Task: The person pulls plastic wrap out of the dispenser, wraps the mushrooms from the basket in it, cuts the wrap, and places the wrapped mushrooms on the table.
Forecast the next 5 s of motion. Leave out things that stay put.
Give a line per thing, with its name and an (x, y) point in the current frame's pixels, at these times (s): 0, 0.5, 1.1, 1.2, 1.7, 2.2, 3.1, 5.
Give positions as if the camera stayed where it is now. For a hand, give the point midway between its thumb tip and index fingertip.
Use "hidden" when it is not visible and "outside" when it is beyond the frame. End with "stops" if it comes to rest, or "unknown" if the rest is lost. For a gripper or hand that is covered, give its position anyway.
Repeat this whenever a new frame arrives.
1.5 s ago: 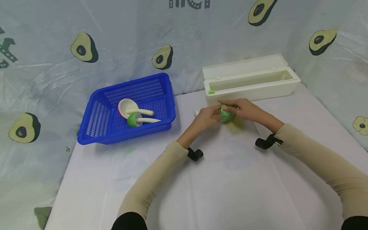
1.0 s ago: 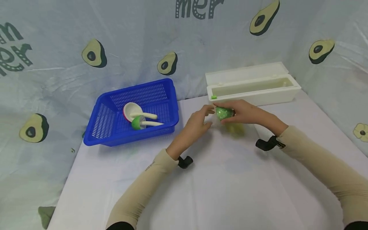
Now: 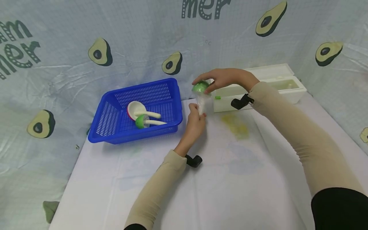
green-capped mushroom in plastic wrap: (201, 96) (195, 93) (193, 101) (193, 101) (198, 100) stops
left hand: (199, 111) (193, 104) (191, 109) (191, 109) (197, 107) (217, 103) (230, 93) (226, 81)
right hand: (196, 89) (190, 85) (190, 93) (190, 93) (196, 88) (246, 87) (267, 90) (282, 62)

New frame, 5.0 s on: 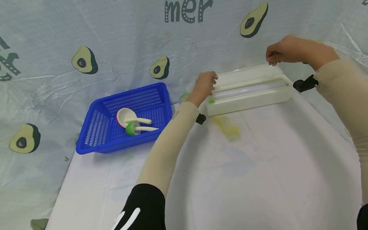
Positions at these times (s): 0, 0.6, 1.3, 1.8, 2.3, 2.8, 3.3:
sheet of clear plastic wrap: (244, 78) (242, 86) (247, 89) (246, 87) (245, 87) (249, 83) (249, 78)
left hand: (214, 82) (218, 86) (224, 93) (222, 87) (218, 85) (218, 86) (215, 77)
right hand: (267, 61) (263, 79) (267, 82) (270, 80) (265, 82) (279, 74) (283, 62)

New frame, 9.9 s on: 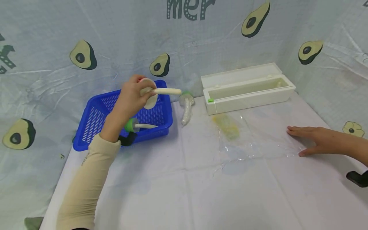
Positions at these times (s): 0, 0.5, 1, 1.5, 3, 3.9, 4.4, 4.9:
red-capped mushroom: (154, 93) (206, 108) (253, 125) (253, 133) (248, 132) (246, 127) (246, 120) (242, 112)
sheet of clear plastic wrap: (254, 135) (254, 135) (254, 135) (254, 135) (263, 138) (259, 132) (259, 120) (254, 109)
left hand: (153, 92) (205, 108) (248, 123) (250, 131) (222, 151) (229, 134) (223, 123) (215, 101)
right hand: (289, 145) (290, 140) (290, 142) (291, 142) (306, 155) (283, 149) (298, 129) (289, 101)

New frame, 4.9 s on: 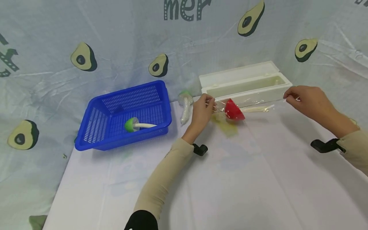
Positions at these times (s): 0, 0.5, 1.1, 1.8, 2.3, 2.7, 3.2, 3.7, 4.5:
red-capped mushroom: (240, 110) (239, 112) (245, 118) (245, 100) (246, 95) (239, 113) (241, 119) (243, 116) (251, 106)
sheet of clear plastic wrap: (251, 107) (251, 106) (258, 114) (253, 99) (253, 96) (250, 109) (251, 113) (252, 113) (257, 105)
left hand: (213, 100) (223, 105) (229, 122) (216, 89) (219, 94) (224, 102) (227, 109) (234, 120) (245, 110)
right hand: (285, 98) (279, 96) (287, 124) (274, 85) (270, 94) (263, 108) (266, 118) (257, 118) (271, 104)

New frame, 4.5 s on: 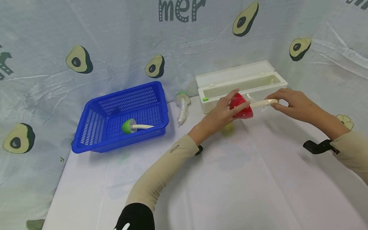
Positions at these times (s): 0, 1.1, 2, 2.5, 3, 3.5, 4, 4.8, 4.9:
red-capped mushroom: (247, 105) (245, 94) (241, 100) (242, 107) (241, 100) stops
sheet of clear plastic wrap: (253, 104) (254, 93) (249, 98) (248, 104) (249, 99) stops
left hand: (241, 110) (230, 92) (225, 87) (230, 93) (226, 95) (227, 98) (230, 93) stops
right hand: (267, 103) (263, 91) (258, 96) (255, 98) (261, 94) (261, 93) (257, 97) (256, 94) (259, 92)

